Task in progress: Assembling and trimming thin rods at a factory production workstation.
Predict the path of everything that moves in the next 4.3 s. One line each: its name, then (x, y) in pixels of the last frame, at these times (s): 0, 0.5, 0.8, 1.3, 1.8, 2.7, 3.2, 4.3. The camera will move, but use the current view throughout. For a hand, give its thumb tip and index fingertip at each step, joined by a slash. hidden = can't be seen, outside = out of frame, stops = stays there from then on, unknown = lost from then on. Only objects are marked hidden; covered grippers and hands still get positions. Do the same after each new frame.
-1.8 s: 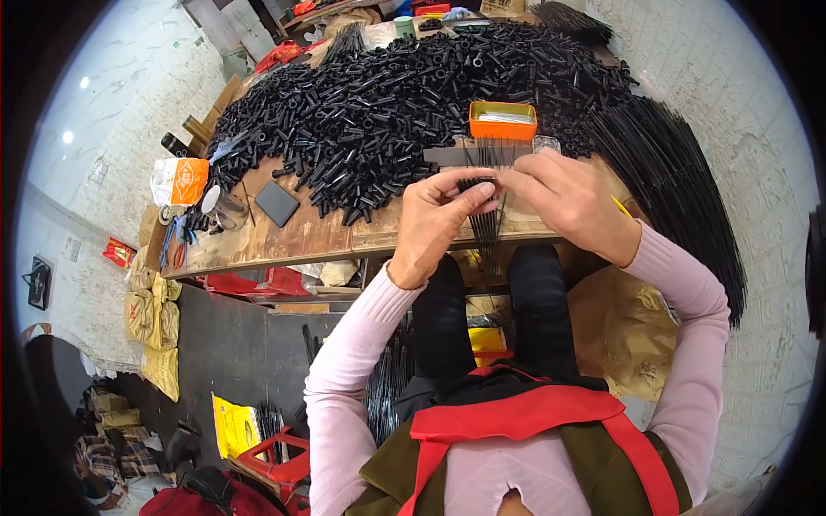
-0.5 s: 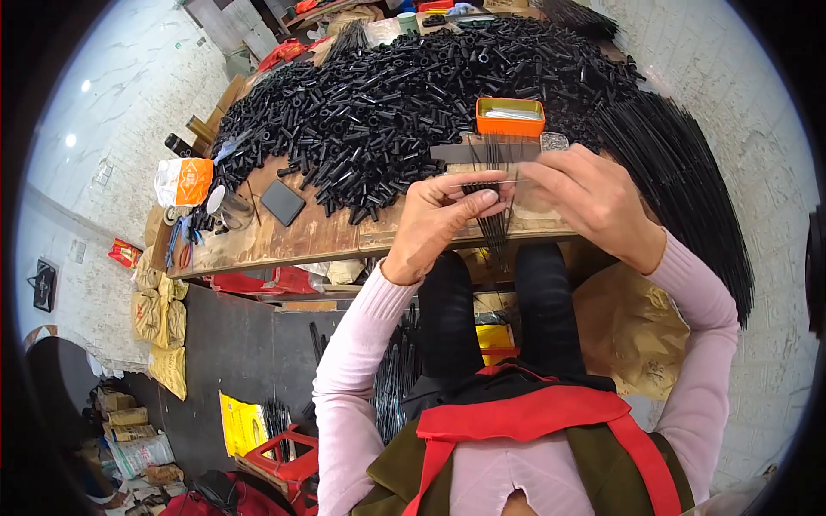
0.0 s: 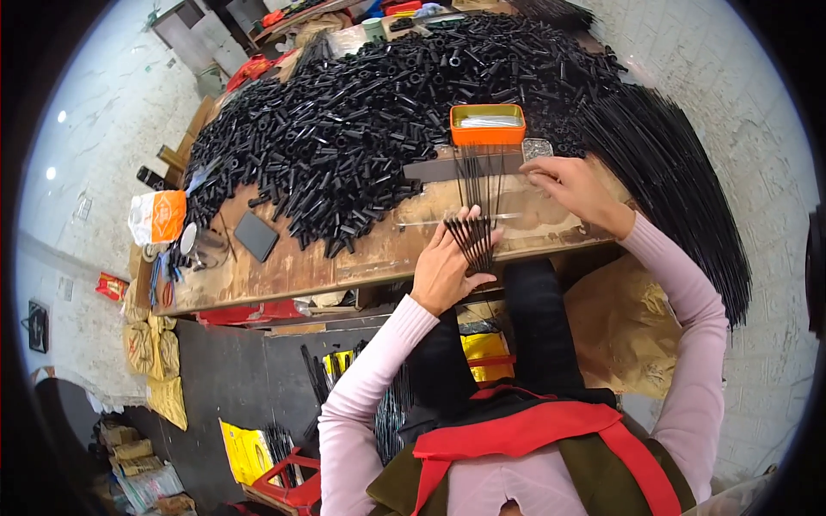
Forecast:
bundle of black umbrella ribs: (478, 226) (480, 219) (480, 218) (480, 222) (479, 224) (479, 219) (485, 271) (482, 283)
thin silver wire: (465, 221) (504, 293) (500, 291) (485, 295) (485, 295) (485, 295) hidden hidden
thin silver wire: hidden (474, 114) (470, 116) (489, 143) (481, 143) (467, 143) hidden hidden
thin silver wire: hidden hidden hidden hidden hidden hidden (479, 122) (478, 162)
left hand: (488, 277)/(497, 225) (475, 258)/(504, 226) (468, 254)/(505, 224) (468, 257)/(501, 223) (479, 261)/(501, 226) (480, 259)/(504, 224) (467, 270)/(505, 237) (465, 275)/(504, 240)
right hand: (536, 176)/(525, 167) (494, 122)/(493, 121) (497, 128)/(484, 119) (513, 162)/(496, 147) (504, 153)/(499, 150) (493, 150)/(492, 145) (496, 119)/(493, 120) (502, 162)/(489, 158)

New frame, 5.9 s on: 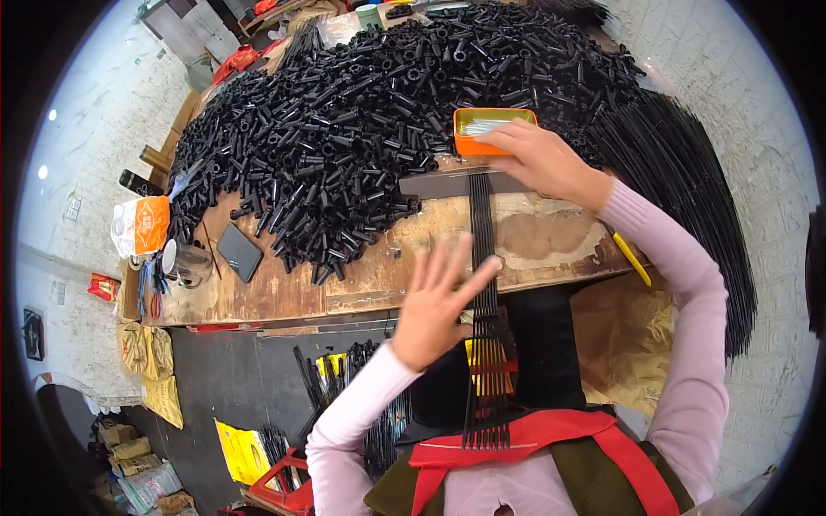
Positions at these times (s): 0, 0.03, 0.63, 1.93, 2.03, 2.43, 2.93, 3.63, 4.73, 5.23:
bundle of black umbrella ribs: (485, 310) (485, 310) (542, 168) (508, 305) (505, 311) (504, 327) (481, 313) (486, 317) (503, 445) (503, 450)
thin silver wire: (467, 173) (475, 173) (507, 311) hidden hidden hidden hidden hidden (470, 365) (472, 367)
long black plastic umbrella runner: hidden hidden hidden hidden hidden hidden hidden (294, 274) (402, 373) (399, 388)
left hand: (458, 309)/(495, 261) (453, 313)/(479, 254) (499, 213)/(529, 231) (508, 373)/(508, 357) (501, 390)/(503, 375) (437, 355)/(438, 342) (277, 209)/(275, 190) (318, 262)/(308, 254) (412, 352)/(418, 341) (424, 372)/(431, 366)
right hand: (504, 182)/(485, 156) (512, 200)/(485, 163) (555, 115)/(520, 139) (510, 311)/(495, 323) (499, 332)/(488, 343) (494, 328)/(487, 317) (467, 320)/(466, 313) (476, 321)/(472, 316) (473, 411)/(468, 405) (474, 409)/(470, 405)

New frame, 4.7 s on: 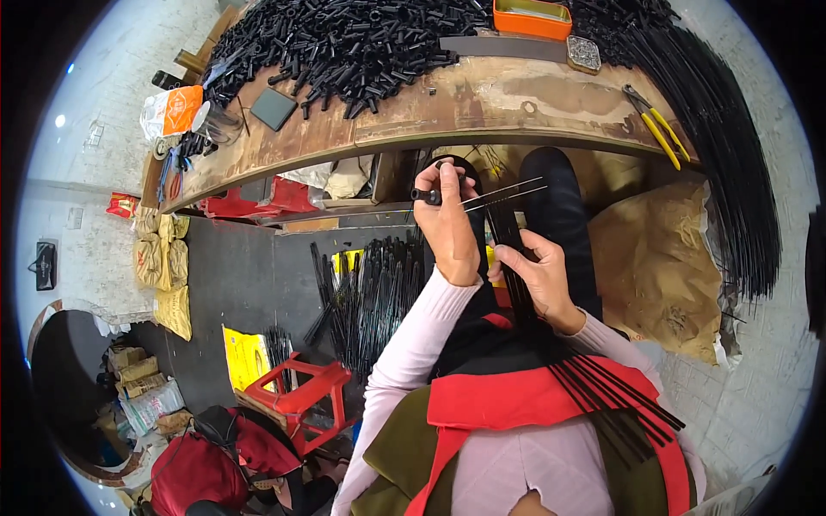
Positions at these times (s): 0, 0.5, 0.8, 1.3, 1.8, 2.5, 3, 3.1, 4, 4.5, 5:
long black plastic umbrella runner: (427, 196) (423, 208) (430, 206) (436, 207) (429, 205) (431, 208) (433, 208) (432, 209) (433, 220) (434, 221) (441, 223)
short black plastic sleeve: (457, 170) (454, 183) (462, 182) (468, 180) (467, 180) (466, 181) (471, 181) (471, 182) (471, 184) stops
left hand: (442, 168)/(448, 165) (451, 191)/(459, 189) (461, 190)/(467, 188) (463, 188)/(470, 178) (462, 190)/(465, 182) (463, 192)/(456, 171) (465, 194)/(468, 185) (467, 195)/(470, 186) (472, 209)/(470, 184) (466, 211)/(469, 188) (464, 214)/(483, 197)
right hand: (500, 249)/(494, 248) (500, 248)/(496, 247) (500, 249)/(496, 246) (503, 247)/(499, 244) (503, 246)/(500, 243) (502, 245)/(498, 242) (502, 242)/(498, 242) (502, 243)/(498, 241) (502, 230)/(497, 225) (498, 232)/(491, 225) (498, 233)/(490, 231)

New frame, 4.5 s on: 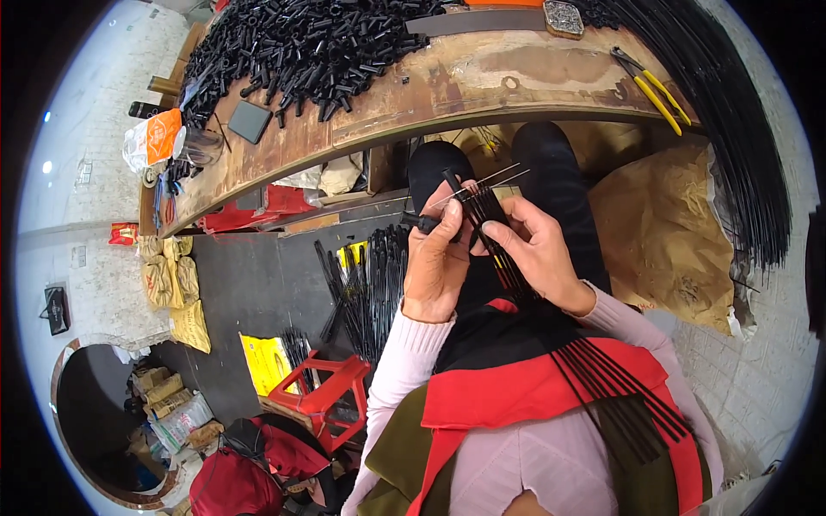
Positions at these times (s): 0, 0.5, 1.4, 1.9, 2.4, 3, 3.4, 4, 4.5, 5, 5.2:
bundle of black umbrella ribs: (529, 307) (536, 304) (529, 305) (527, 301) (521, 299) (526, 302) (528, 301) (526, 300) (525, 300) (526, 294) (522, 283)
thin silver wire: (490, 187) (487, 189) (483, 187) (475, 191) (472, 192) (481, 188) (482, 185) (481, 186) (480, 185) (474, 194) (470, 181)
thin silver wire: (480, 182) (480, 182) (478, 180) (471, 184) (467, 185) (473, 181) (475, 179) (474, 179) (475, 180) (471, 188) (462, 175)
long black plastic umbrella runner: (421, 222) (428, 224) (430, 158) (432, 166) (427, 158) (434, 154) (442, 156) (438, 163) (433, 168) (433, 173) (422, 169)
short black plastic sleeve: (452, 179) (451, 183) (469, 195) hidden hidden hidden hidden hidden hidden hidden hidden
left hand: (452, 208)/(454, 181) (450, 212)/(470, 189) (465, 161)/(487, 154) (438, 165)/(471, 152) (438, 170)/(436, 157) (444, 168)/(433, 151) (449, 170)/(444, 148) (446, 188)/(424, 158) (452, 204)/(408, 154) (449, 212)/(439, 158) (443, 208)/(432, 175)
right hand: (489, 226)/(481, 218) (489, 227)/(482, 225) (489, 223)/(472, 208) (483, 230)/(464, 214) (484, 226)/(464, 207) (486, 222)/(465, 203) (490, 217)/(469, 198) (486, 219)/(468, 202) (484, 222)/(464, 205) (481, 227)/(457, 213) (476, 223)/(450, 204)

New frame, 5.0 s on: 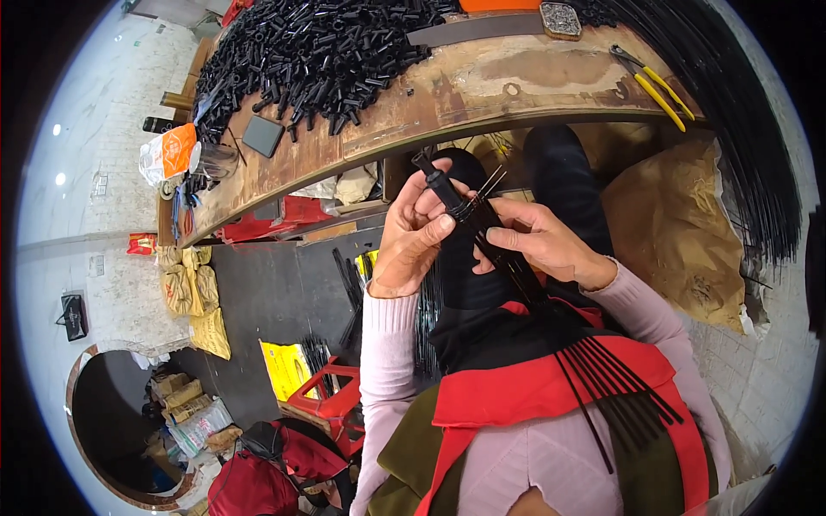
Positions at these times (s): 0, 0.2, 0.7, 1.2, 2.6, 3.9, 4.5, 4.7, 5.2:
bundle of black umbrella ribs: (533, 297) (528, 286) (459, 247) (450, 220) (436, 195) (423, 201) (438, 212) (440, 211) (434, 216)
thin silver wire: (480, 200) (475, 188) (462, 190) (451, 172) (452, 150) (450, 158) (453, 166) stops
thin silver wire: (476, 195) (467, 182) (458, 187) (445, 166) (447, 145) (448, 153) (450, 163) (454, 163) (452, 170)
long black plastic umbrella runner: (439, 182) (428, 178) (411, 175) (399, 149) (412, 117) (413, 141) (417, 154) (421, 152) (415, 158)
left hand: (455, 219)/(445, 167) (450, 215)/(439, 183) (434, 218)/(426, 179) (418, 184)/(418, 156) (454, 164)/(439, 151) (464, 174)/(454, 158) (467, 180)/(461, 170) (468, 183)/(465, 170) (460, 193)/(463, 186)
right hand: (488, 232)/(465, 219) (482, 229)/(457, 211) (471, 228)/(463, 207) (458, 205)/(451, 194) (459, 179)/(457, 166) (470, 189)/(463, 176) (473, 197)/(467, 187) (472, 197)/(468, 189) (469, 198)/(449, 191)

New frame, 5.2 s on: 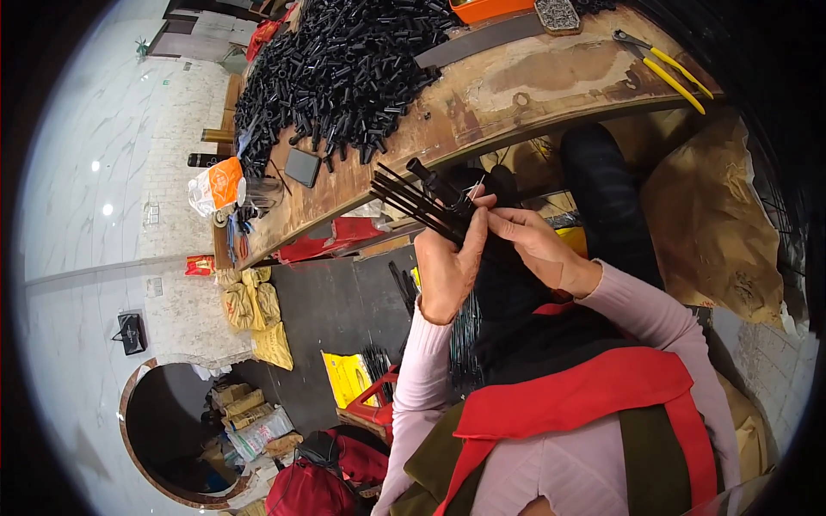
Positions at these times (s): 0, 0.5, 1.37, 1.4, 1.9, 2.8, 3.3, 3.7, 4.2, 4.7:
bundle of black umbrella ribs: (458, 236) (482, 226) (505, 230) (505, 230) (512, 238) (516, 234) (514, 226) (513, 228) (505, 236) (510, 234)
thin silver wire: (474, 192) (498, 185) (532, 212) (533, 211) (538, 223) (541, 210) (533, 202) (536, 210) (536, 216) (540, 217)
thin silver wire: (471, 190) (495, 182) (529, 206) (530, 205) (535, 219) (538, 208) (531, 198) (533, 206) (533, 212) (537, 213)
long black plastic umbrella runner: (435, 183) (461, 177) (490, 184) (488, 182) (502, 191) (517, 184) (506, 171) (508, 177) (496, 189) (509, 187)
yellow-handled pliers: (662, 67) (662, 67) (614, 215) (607, 223) (583, 242) (589, 257) (573, 220) (579, 233) (582, 250) (590, 254)
left hand: (479, 212)/(484, 204) (499, 207)/(509, 198) (540, 219)/(541, 200) (539, 219)/(541, 197) (545, 240)/(556, 212) (547, 234)/(563, 199) (542, 219)/(557, 187) (544, 228)/(560, 194) (530, 235)/(538, 227) (536, 238)/(550, 230)
right hand: (490, 216)/(472, 210) (510, 216)/(488, 212) (625, 210)/(618, 211) (618, 228)/(611, 222) (598, 253)/(583, 229) (621, 273)/(618, 247) (623, 233)/(609, 193) (622, 241)/(616, 203) (589, 251)/(593, 263) (593, 253)/(615, 277)

